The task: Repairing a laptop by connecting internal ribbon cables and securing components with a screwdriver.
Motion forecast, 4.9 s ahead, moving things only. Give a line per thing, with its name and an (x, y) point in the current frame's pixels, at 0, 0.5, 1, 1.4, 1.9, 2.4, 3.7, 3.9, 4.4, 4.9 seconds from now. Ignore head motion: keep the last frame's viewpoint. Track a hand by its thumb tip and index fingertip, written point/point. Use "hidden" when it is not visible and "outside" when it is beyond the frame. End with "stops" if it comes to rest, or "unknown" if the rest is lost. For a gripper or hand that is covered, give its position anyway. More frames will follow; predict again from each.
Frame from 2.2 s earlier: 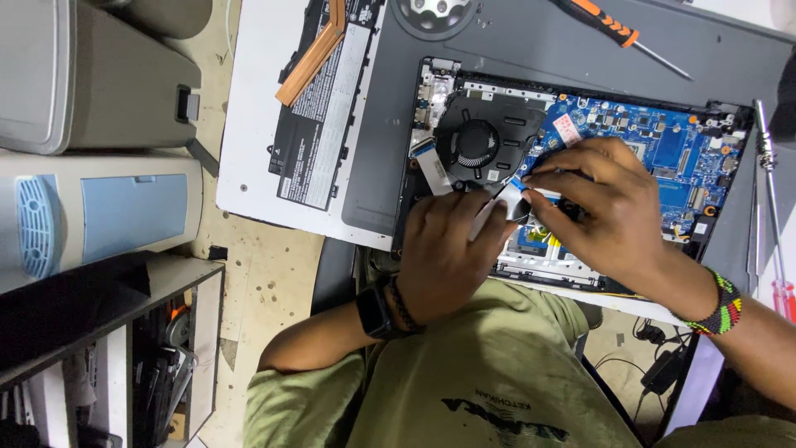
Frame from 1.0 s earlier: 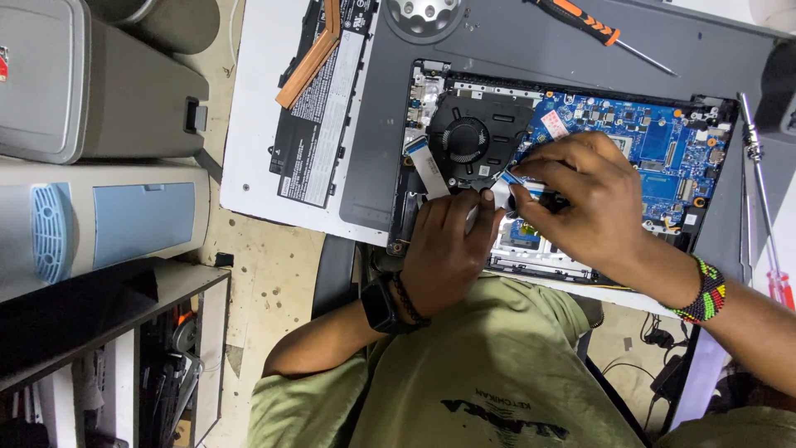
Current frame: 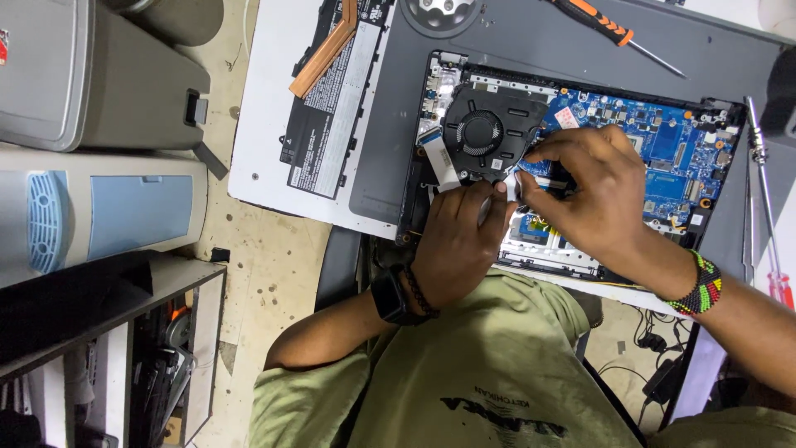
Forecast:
white ribbon cable with blue ends: (509, 189) (510, 190) (513, 190) (509, 190) (512, 188) (519, 188) (495, 199) stops
long red-handled screwdriver: (769, 209) (769, 209) (769, 209) (769, 209) outside outside outside outside (729, 222) (741, 204)
left hand: (515, 207)/(504, 188) (515, 209)/(504, 189) (518, 213)/(505, 194) (499, 213)/(503, 203) (524, 231)/(537, 212) (535, 234)/(554, 221) (551, 298)/(574, 272) (563, 285)/(586, 250) (584, 263)/(612, 191) (498, 172)/(509, 88)
right hand: (520, 170)/(531, 159) (549, 199)/(520, 171) (639, 198)/(624, 174) (716, 243)/(716, 206) (771, 232)/(775, 216) (785, 228)/outside (726, 312)/(667, 325) (676, 317)/(658, 290) (747, 270)/(704, 275) (715, 309)/(693, 270)

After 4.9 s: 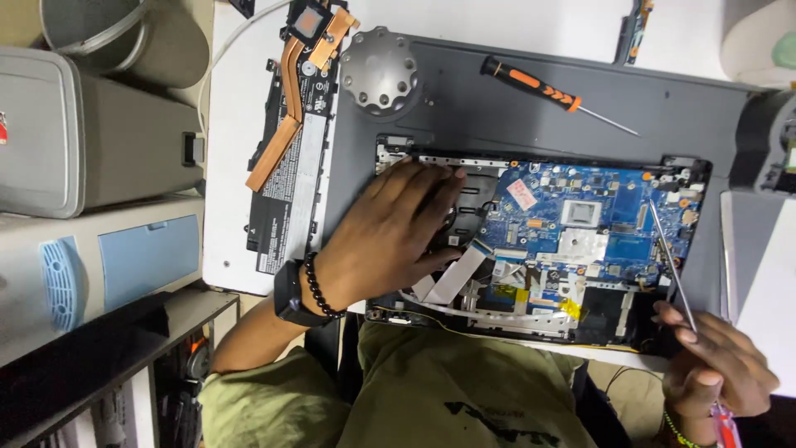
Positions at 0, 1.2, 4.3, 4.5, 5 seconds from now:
long red-handled screwdriver: (690, 321) (692, 318) outside outside (712, 326)
left hand: (462, 250)/(461, 174) (470, 252)/(465, 164) (469, 245)/(460, 215) (471, 250)/(467, 221) (474, 242)/(479, 208)
right hand: (700, 376)/(678, 327) (691, 361)/(670, 320) outside outside (706, 331)/(676, 309)

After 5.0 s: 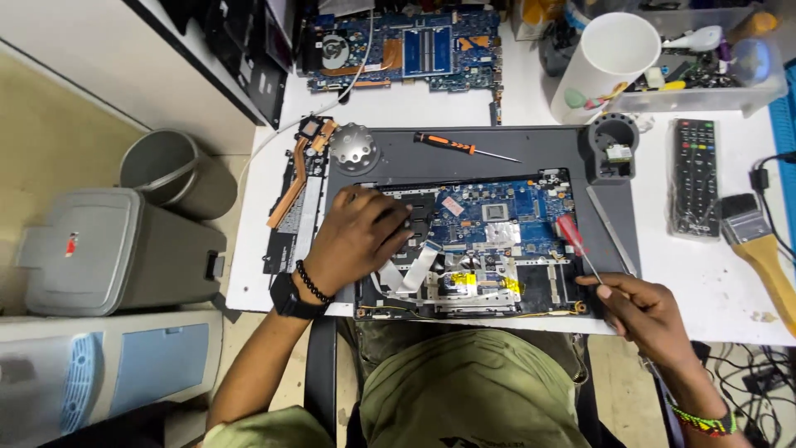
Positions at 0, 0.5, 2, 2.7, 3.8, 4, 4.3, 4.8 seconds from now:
long red-handled screwdriver: (599, 281) (621, 280) (628, 283) (625, 265) (598, 210) (598, 211) (597, 231) (566, 187)
copper and black heatsink with heat pipe: (300, 172) (300, 172) (288, 163) (254, 204) (383, 241) (403, 248) (433, 253) (509, 257)
left hand: (410, 231)/(409, 208) (406, 155)/(395, 156) (272, 191)/(273, 173) (233, 290)/(236, 264) (347, 306)/(355, 274) (363, 305)/(373, 274) (385, 307)/(396, 279) (433, 286)/(458, 264)
right hand: (601, 290)/(580, 281) (616, 290)/(605, 256) (619, 295)/(610, 263) (622, 290)/(619, 248) (593, 250)/(597, 204) (592, 247)/(604, 212) (602, 243)/(600, 211) (614, 283)/(646, 245)

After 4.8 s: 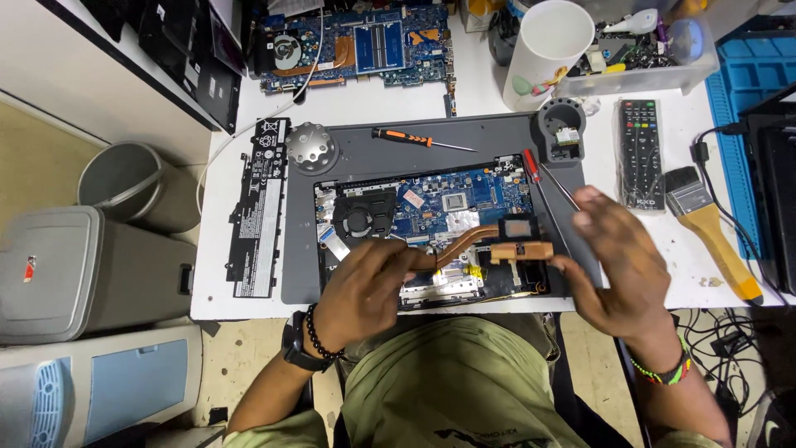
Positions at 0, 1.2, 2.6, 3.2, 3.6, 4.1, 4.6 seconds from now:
copper and black heatsink with heat pipe: (463, 241) (432, 253) (413, 193) (412, 189) (410, 184) (407, 186) (405, 188)
left hand: (392, 277)/(413, 252) (383, 247)/(400, 221) (351, 200)/(359, 188) (341, 197)/(354, 186) (351, 192)/(354, 185) (346, 196)/(361, 189) (359, 204)/(376, 195)
right hand: (557, 257)/(578, 218) (480, 283)/(462, 227) (458, 219)/(445, 180) (454, 210)/(439, 177) (448, 206)/(434, 183) (443, 207)/(431, 194) (439, 214)/(427, 197)

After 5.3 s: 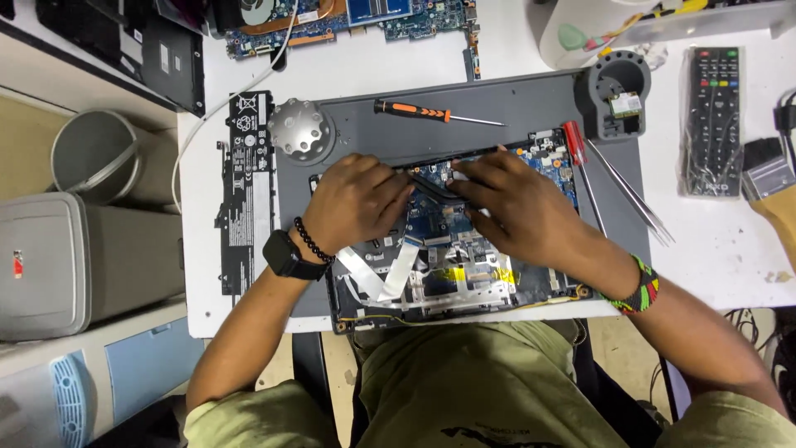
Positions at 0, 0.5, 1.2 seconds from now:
right hand: (467, 211)/(454, 188) (461, 204)/(452, 178) (494, 200)/(469, 171)

